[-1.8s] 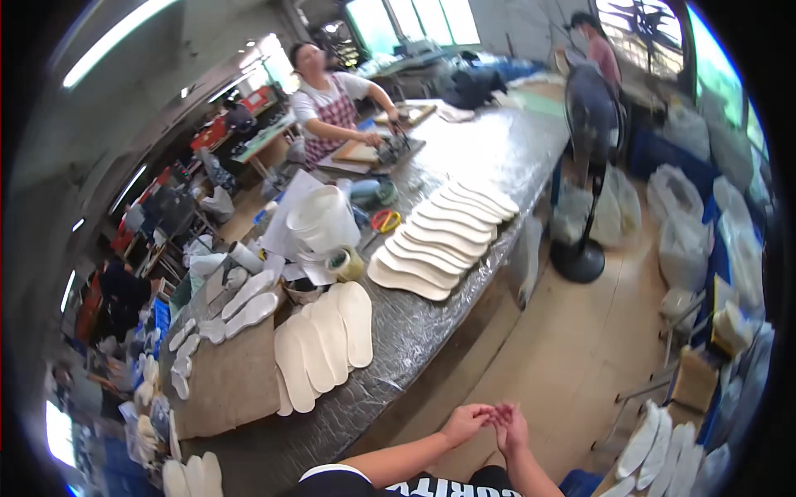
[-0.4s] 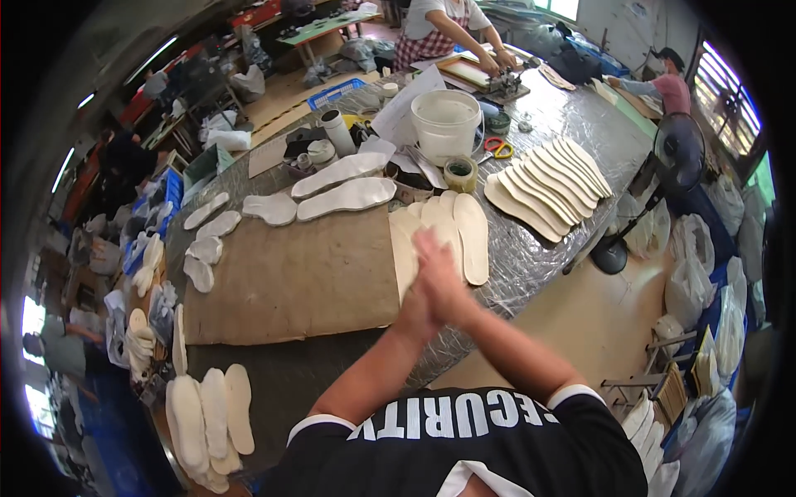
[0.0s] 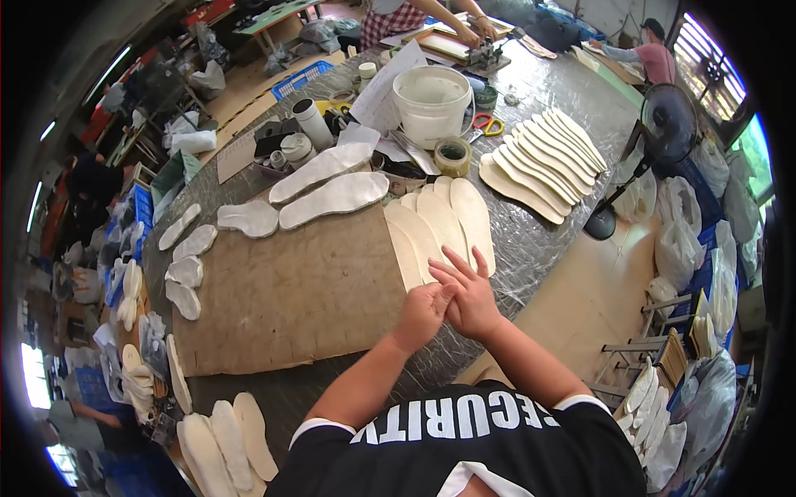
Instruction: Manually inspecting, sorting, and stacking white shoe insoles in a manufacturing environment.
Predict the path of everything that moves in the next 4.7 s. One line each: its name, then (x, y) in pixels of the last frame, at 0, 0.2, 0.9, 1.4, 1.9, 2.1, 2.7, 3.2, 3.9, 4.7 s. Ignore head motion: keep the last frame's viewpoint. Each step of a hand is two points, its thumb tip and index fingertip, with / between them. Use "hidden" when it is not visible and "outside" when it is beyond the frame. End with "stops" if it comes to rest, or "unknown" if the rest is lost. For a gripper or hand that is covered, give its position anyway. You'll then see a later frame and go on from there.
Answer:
white fleece insole: (333, 199) (333, 199) (404, 349) (419, 400) (398, 381) (376, 385) (377, 380) (377, 380) (377, 380) (369, 394)
cream felt insole marked 6: (473, 224) (473, 224) (473, 225) (478, 228) (480, 226) (477, 225) (484, 240) (531, 198) (451, 393) (289, 476)
left hand: (445, 283)/(450, 290) (350, 219)/(350, 215) (375, 381)/(384, 357) (406, 409)/(408, 392) (384, 393)/(386, 377) (388, 407)/(389, 384) (430, 369)/(431, 357) (463, 298)/(460, 298) (444, 405)/(470, 365) (285, 487)/(317, 454)
right hand: (442, 293)/(430, 273) (464, 315)/(459, 306) (484, 271)/(491, 265) (483, 259)/(482, 257) (490, 261)/(488, 256) (491, 259)/(486, 256) (490, 272)/(488, 272) (559, 230)/(551, 228) (473, 426)/(463, 422) (374, 425)/(372, 424)

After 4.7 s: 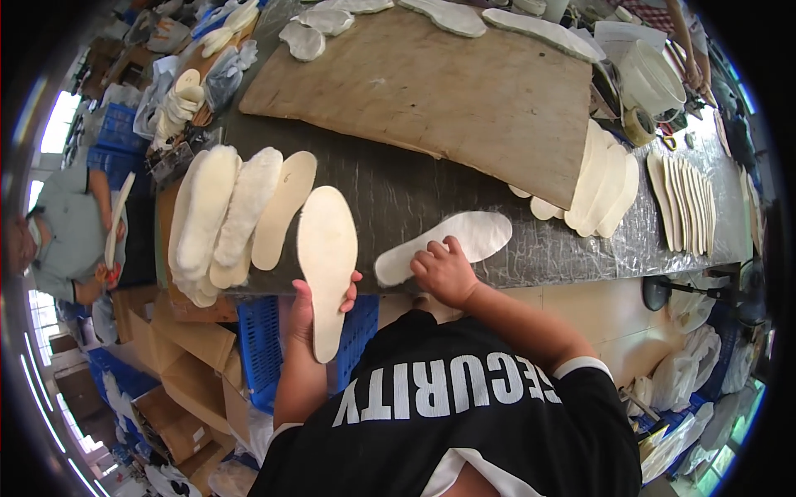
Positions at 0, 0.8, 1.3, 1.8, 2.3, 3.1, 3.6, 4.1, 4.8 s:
white fleece insole: (445, 240) (448, 241) (465, 234) (463, 226) (464, 225) (476, 223) (424, 234) (424, 239) (445, 227)
cream felt insole marked 6: (327, 263) (407, 246) (426, 251) (427, 249) (427, 246) (442, 243) (435, 254) (435, 256) (436, 250)
left hand: (289, 280)/(348, 264) (392, 291)/(381, 247) (414, 292)/(400, 230) (414, 289)/(405, 230) (415, 287)/(405, 228) (415, 288)/(410, 229) (417, 286)/(399, 235) (390, 265)/(384, 258) (390, 260)/(386, 255)
right hand: (423, 275)/(423, 272) (416, 298)/(410, 284) (485, 256)/(474, 235) (485, 251)/(471, 237) (484, 250)/(469, 236) (476, 257)/(485, 223) (464, 282)/(452, 226) (469, 290)/(461, 225) (432, 296)/(415, 240)

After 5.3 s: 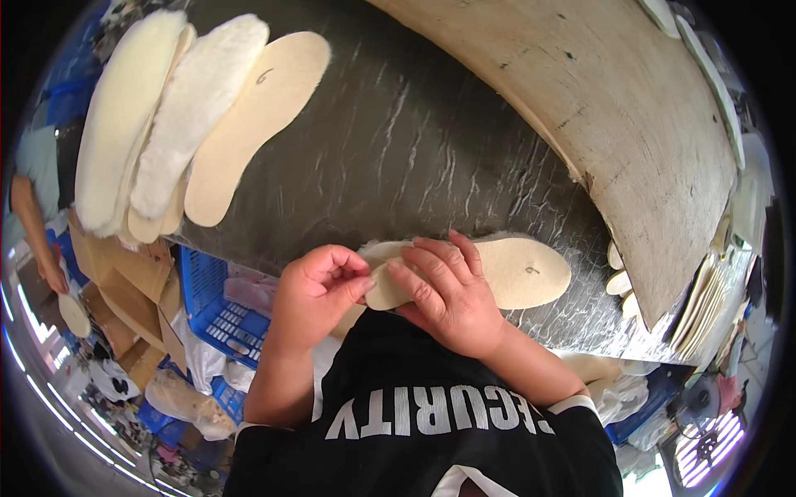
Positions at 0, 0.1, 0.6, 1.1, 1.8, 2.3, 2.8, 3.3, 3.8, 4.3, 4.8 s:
white fleece insole: (388, 248) (379, 248) (386, 266) (395, 255) (401, 255) (406, 248) (395, 259) (395, 259) (435, 282) (438, 342) (430, 314)
cream felt insole marked 6: (479, 273) (462, 275) (391, 298) (400, 301) (409, 302) (418, 302) (426, 313) (429, 341) (507, 495) (553, 476) (557, 416)
left hand: (359, 278)/(360, 266) (348, 260)/(351, 250) (368, 265)/(370, 267) (378, 268)/(383, 271) (380, 272)/(384, 274) (385, 277)/(382, 277) (376, 286)/(371, 280) (398, 276)/(390, 259) (396, 296)/(373, 233) (410, 319)/(412, 305) (358, 289)/(353, 278)
right hand: (413, 312)/(395, 264) (412, 306)/(393, 262) (422, 303)/(411, 251) (428, 299)/(417, 245) (432, 295)/(422, 245) (425, 288)/(418, 242) (405, 271)/(410, 247) (417, 262)/(425, 250) (434, 344)/(410, 226) (452, 388)/(427, 331) (493, 334)/(491, 295)

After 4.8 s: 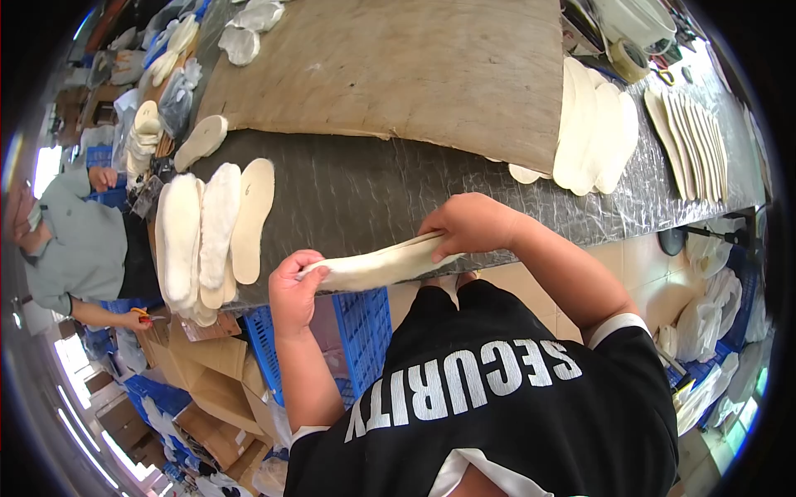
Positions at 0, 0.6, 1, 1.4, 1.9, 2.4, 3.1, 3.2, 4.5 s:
white fleece insole: (379, 268) (392, 248) (400, 244) (403, 243) (346, 235) hidden hidden hidden hidden
cream felt insole marked 6: (398, 247) (394, 245) (403, 242) (402, 244) (338, 235) (219, 220) stops
cream felt insole marked 6: hidden hidden hidden hidden hidden hidden (587, 117) (596, 118) (446, 216)
left hand: (328, 270)/(322, 264) (327, 253)/(323, 244) (417, 269)/(391, 218) (395, 258)/(376, 230) (302, 277)/(301, 265) (249, 221)/(238, 212) (518, 176)/(527, 175) (524, 184)/(534, 183) (389, 22)/(388, 19)
right hand: (432, 262)/(425, 241) (425, 229)/(426, 206) (415, 286)/(403, 221) (437, 240)/(440, 195) (412, 214)/(407, 190) (504, 196)/(504, 189) (541, 167)/(547, 151) (543, 168)/(548, 151) (460, 187)/(461, 178)

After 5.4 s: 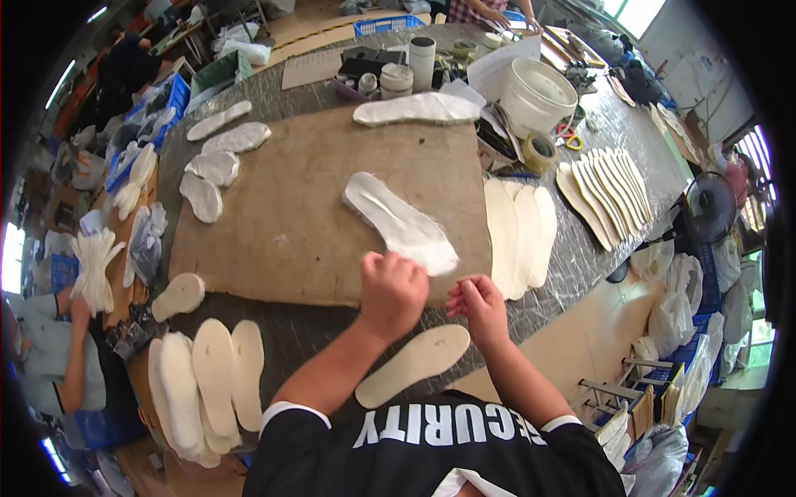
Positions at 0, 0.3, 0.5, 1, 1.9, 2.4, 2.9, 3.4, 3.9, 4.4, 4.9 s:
cream felt insole marked 6: (414, 363) (414, 363) (420, 355) (397, 430) (356, 378) (399, 389) (422, 398) (418, 414) (392, 372) (400, 364) (402, 362)
white fleece insole: (400, 225) (446, 274) (480, 313) (339, 437) (392, 352) (380, 361) (380, 361) (380, 361) (380, 361) (411, 349) (413, 346)
left hand: (418, 277)/(419, 273) (446, 338)/(435, 325) (407, 372)/(386, 335) (397, 448)/(374, 425) (346, 412)/(340, 376) (370, 419)/(391, 416) (402, 410)/(396, 392) (400, 457)/(398, 408) (382, 407)/(377, 352) (383, 393)/(387, 341) (385, 391)/(390, 339)
right hand: (460, 283)/(457, 285) (499, 303)/(501, 308) (516, 319)/(516, 317) (357, 449)/(351, 442) (451, 339)/(444, 331) (447, 366)/(441, 346) (443, 378)/(440, 373) (449, 386)/(452, 372) (463, 372)/(456, 348) (458, 373)/(445, 351) (458, 372)/(445, 349)

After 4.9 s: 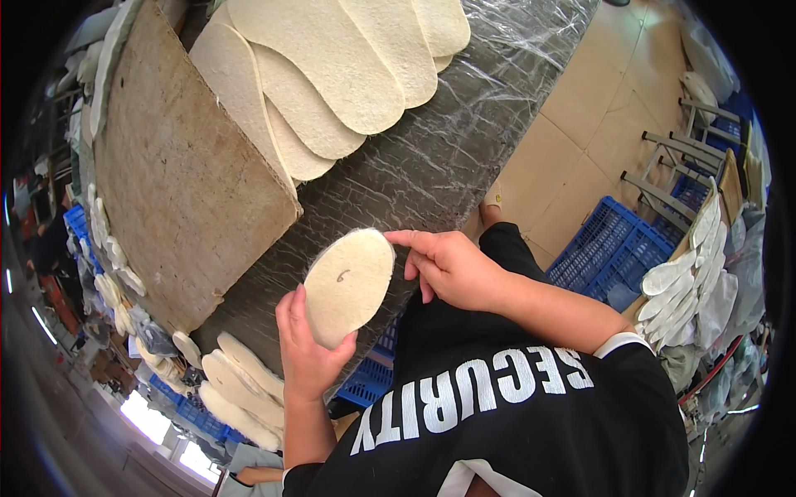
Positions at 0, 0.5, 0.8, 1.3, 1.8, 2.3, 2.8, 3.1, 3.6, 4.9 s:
cream felt insole marked 6: (346, 288) (348, 285) (349, 283) (355, 298) (360, 291) (357, 284) (342, 295) (341, 291) (320, 308) (322, 291)
white fleece insole: (373, 231) (366, 246) (362, 256) (355, 271) (363, 266) (362, 258) (337, 293) (332, 300) (332, 302) (325, 290)
left hand: (347, 336)/(300, 286) (348, 332)/(302, 280) (358, 329)/(308, 280) (334, 331)/(316, 315) (328, 312)/(322, 311) (328, 301)/(322, 302) (315, 343)/(307, 336) (313, 337)/(308, 331) (323, 322)/(326, 320) (317, 325)/(316, 325)
right hand: (424, 265)/(387, 239) (423, 265)/(387, 239) (406, 295)/(374, 241) (418, 305)/(369, 263) (415, 306)/(372, 256) (408, 320)/(355, 264) (384, 313)/(323, 284) (354, 336)/(308, 332) (351, 325)/(299, 327) (350, 311)/(296, 306)

